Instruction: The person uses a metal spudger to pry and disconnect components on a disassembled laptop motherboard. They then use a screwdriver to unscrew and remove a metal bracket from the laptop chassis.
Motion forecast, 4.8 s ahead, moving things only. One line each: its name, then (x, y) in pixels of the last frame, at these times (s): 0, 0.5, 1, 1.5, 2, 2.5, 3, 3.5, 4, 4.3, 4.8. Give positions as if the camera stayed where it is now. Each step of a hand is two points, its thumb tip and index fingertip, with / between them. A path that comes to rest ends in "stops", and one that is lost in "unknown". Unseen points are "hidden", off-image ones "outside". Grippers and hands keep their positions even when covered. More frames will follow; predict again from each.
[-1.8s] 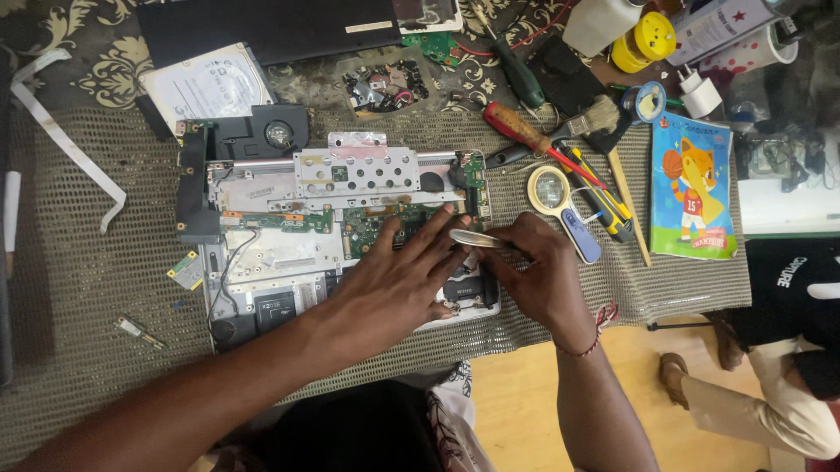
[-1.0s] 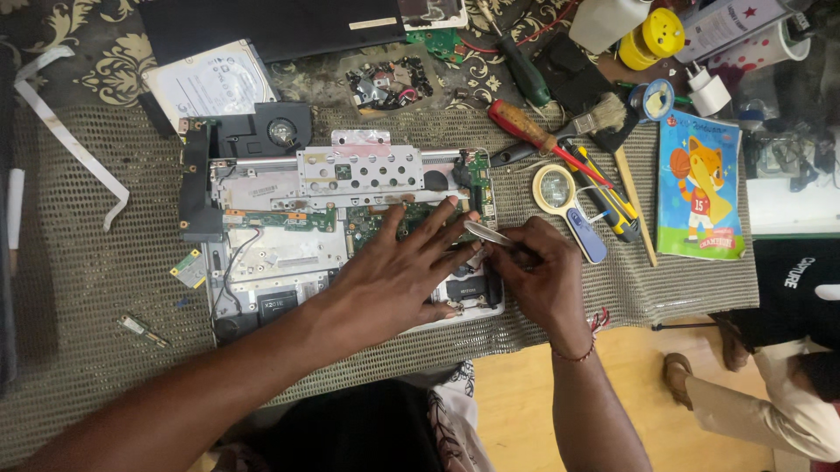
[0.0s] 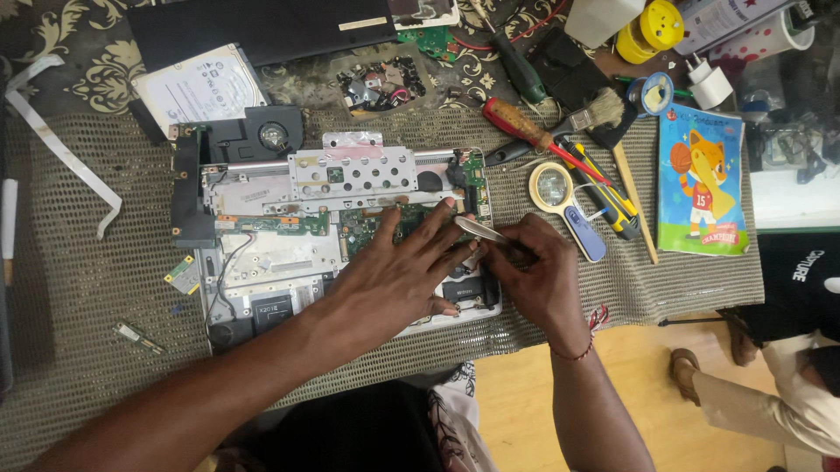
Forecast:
silver metal knife used as a spudger: (491, 235) (488, 238) (483, 235) (477, 233) (476, 238) (559, 192) (567, 196) (562, 197) (559, 194) stops
left hand: (452, 322)/(474, 249) (453, 321)/(473, 249) (454, 324)/(470, 252) (452, 324)/(470, 252) (452, 323)/(472, 253) (466, 325)/(483, 251) (480, 259)/(480, 252) (477, 256)/(481, 247) (418, 360)/(426, 288) outside/(48, 451) outside
right hand: (488, 253)/(492, 252) (491, 250)/(489, 246) (493, 248)/(489, 253) (493, 253)/(491, 252) (496, 255)/(487, 253) (563, 212)/(564, 196) (568, 212)/(576, 203) (564, 213)/(571, 202) (572, 219)/(567, 211) (569, 209)/(568, 210) (565, 205)/(560, 205)

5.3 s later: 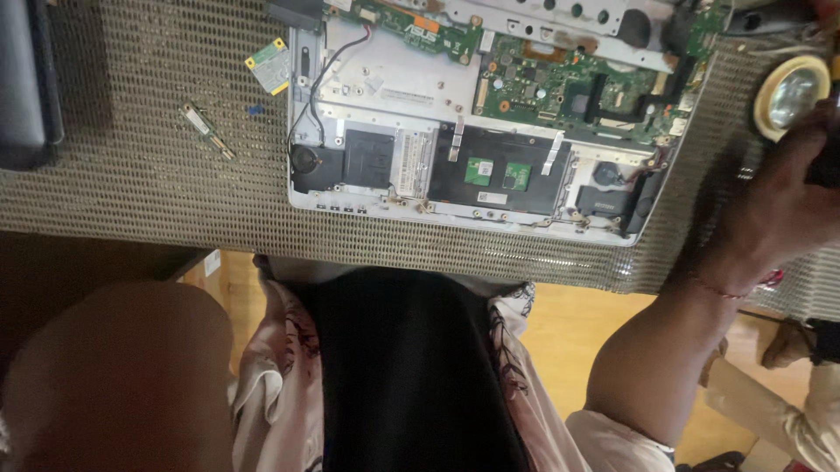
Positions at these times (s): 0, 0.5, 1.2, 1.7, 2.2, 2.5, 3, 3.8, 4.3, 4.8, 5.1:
silver metal knife used as a spudger: hidden hidden outside (724, 215) (642, 227) (637, 216) (786, 190) (760, 176) stops
L-shaped black and green circuit board: (302, 12) (302, 12) (302, 12) (302, 12) (302, 12) (302, 12) (302, 12) (302, 12) (302, 12) (302, 12) outside
left hand: (127, 340)/(120, 331) (110, 361)/(112, 357) (172, 258)/(207, 257) (307, 202)/(247, 119) (289, 196)/(222, 112) (268, 199)/(197, 111) (69, 199)/outside (211, 181)/(169, 112) (220, 178)/(174, 101) (254, 96)/(220, 22) (284, 21)/outside
right hand: (829, 127)/(822, 117) (827, 128)/(792, 158) (834, 138)/(833, 140) (765, 179)/(768, 210) (637, 247)/(656, 204) (633, 241)/(651, 201) (783, 213)/(783, 214) (748, 200)/(760, 199) (744, 209)/(754, 200) (753, 202)/(762, 197) (748, 210)/(766, 196)

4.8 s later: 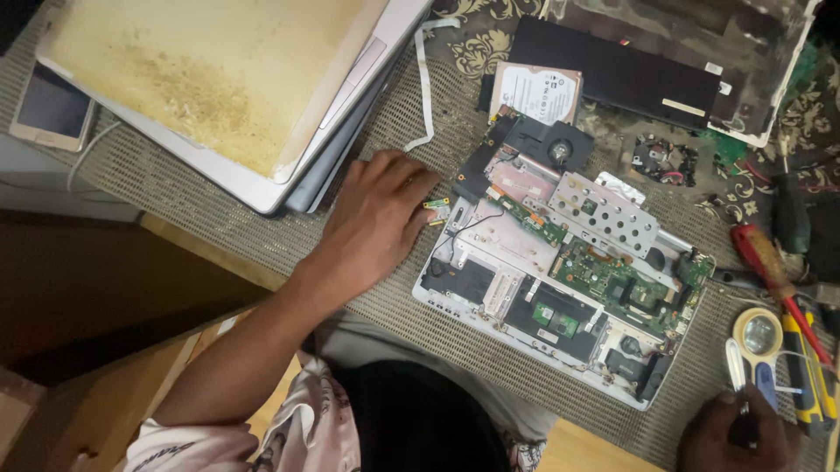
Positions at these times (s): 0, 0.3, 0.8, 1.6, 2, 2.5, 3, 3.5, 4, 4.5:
silver metal knife used as a spudger: (738, 379) (743, 380) (745, 379) (741, 379) (743, 381) (751, 388) (766, 385) (802, 373) outside outside
L-shaped black and green circuit board: (479, 168) (484, 159) (488, 159) (489, 167) (498, 155) (506, 143) (524, 142) (508, 142) (509, 153) (510, 141)
left hand: (437, 221)/(441, 184) (483, 197)/(476, 140) (474, 190)/(483, 147) (480, 197)/(489, 172) (487, 177)/(500, 145) (503, 140)/(526, 125) (529, 140)/(549, 134) (511, 129)/(533, 124) (515, 141)/(535, 140) (517, 118)/(543, 116)
right hand: (736, 401)/(743, 399) (732, 404)/(745, 396) (733, 406)/(742, 394) (733, 404)/(745, 395) (735, 403)/(746, 393) (736, 406)/(749, 393) (737, 405)/(755, 390) (748, 409)/(749, 387) (735, 338)/(751, 311) (611, 279)/(651, 212)

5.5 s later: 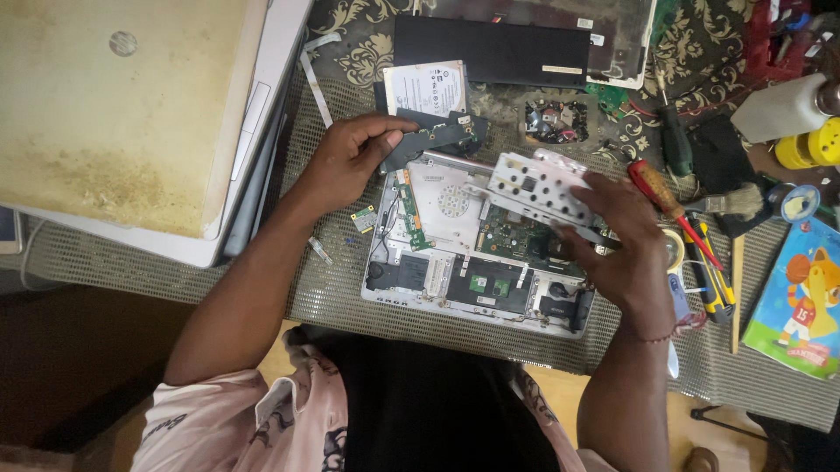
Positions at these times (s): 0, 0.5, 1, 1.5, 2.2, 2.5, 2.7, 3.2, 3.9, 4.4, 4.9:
perforated silver metal bracket: (542, 190) (574, 209) (589, 207) (607, 209) stops
L-shaped black and green circuit board: (413, 147) (422, 152) (430, 159) (428, 161) (416, 156) (418, 156) (420, 158) (437, 168) (442, 172) (438, 171) (449, 177)
left hand: (398, 136)/(421, 128) (417, 155)/(434, 141) (429, 176)/(446, 141) (417, 195)/(437, 142) (406, 182)/(427, 144) (410, 182)/(429, 145) (411, 182)/(432, 148) (420, 190)/(444, 157) (427, 193)/(453, 162) (425, 199)/(444, 160) (433, 203)/(452, 168)
right hand: (559, 238)/(575, 199) (585, 255)/(611, 223) (593, 254)/(622, 223) (606, 252)/(636, 233) (601, 250)/(627, 238) stops

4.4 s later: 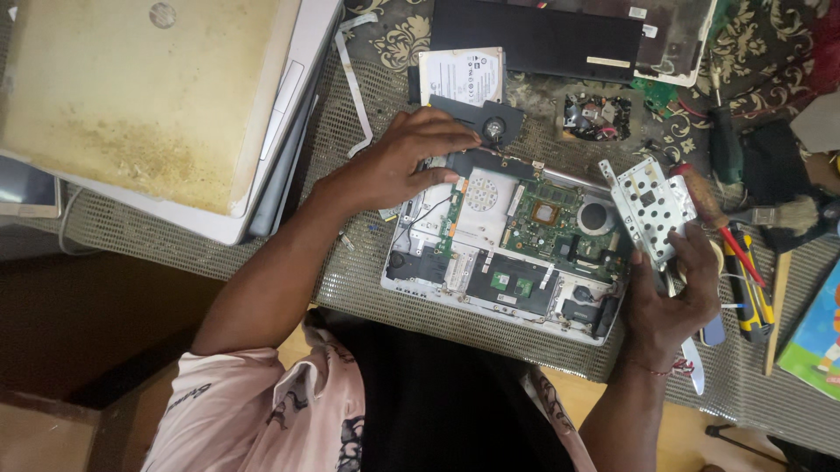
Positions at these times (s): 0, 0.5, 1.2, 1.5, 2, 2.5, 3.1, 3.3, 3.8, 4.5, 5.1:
L-shaped black and green circuit board: (472, 161) (483, 168) (495, 177) (494, 176) (489, 177) (486, 179) (490, 180) (491, 181) (495, 187) (478, 172) (424, 184)
left hand: (456, 190)/(479, 150) (464, 194)/(487, 158) (478, 209)/(494, 169) (476, 196)/(493, 162) (463, 179)/(482, 155) (464, 201)/(486, 169) (469, 209)/(486, 177) (470, 212)/(487, 175) (471, 215)/(490, 177) (452, 199)/(455, 167) (421, 216)/(409, 206)

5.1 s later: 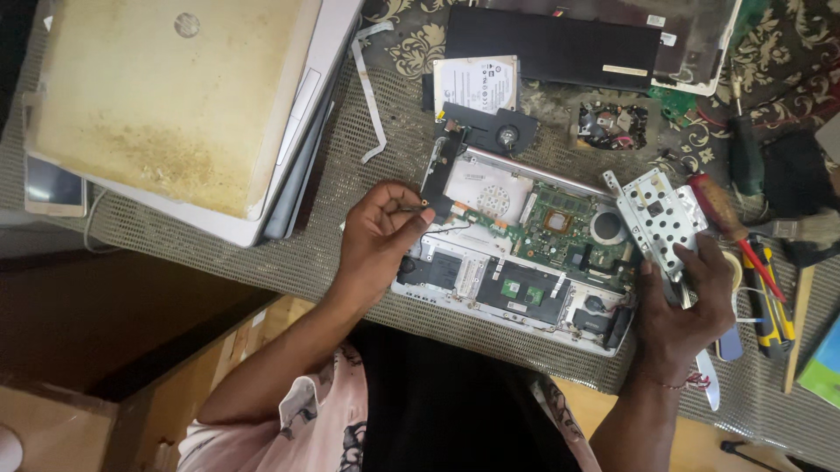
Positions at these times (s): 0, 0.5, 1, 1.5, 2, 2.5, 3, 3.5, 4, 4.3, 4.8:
perforated silver metal bracket: (658, 220) (651, 222) (648, 221) (646, 223) stops
L-shaped black and green circuit board: (437, 191) (430, 191) (431, 201) (427, 202) (426, 206) (434, 210) (433, 216) (439, 210) (425, 217) stops
left hand: (434, 223)/(421, 213) (426, 223)/(416, 218) (417, 233)/(420, 202) (415, 238)/(418, 194) (413, 238)/(418, 195) (418, 239)/(425, 201) (416, 242)/(425, 206) (420, 280)/(409, 228) (414, 299)/(432, 284) (414, 299)/(436, 286) (424, 297)/(447, 279)
right hand: (653, 264)/(679, 256) (647, 265)/(673, 254) (644, 265)/(671, 253) (646, 267)/(669, 252) (645, 272)/(666, 251) (497, 272)/(496, 249) (473, 260)/(463, 240) (484, 254)/(470, 234) (467, 259)/(456, 243) (465, 255)/(452, 240) (471, 251)/(455, 237)

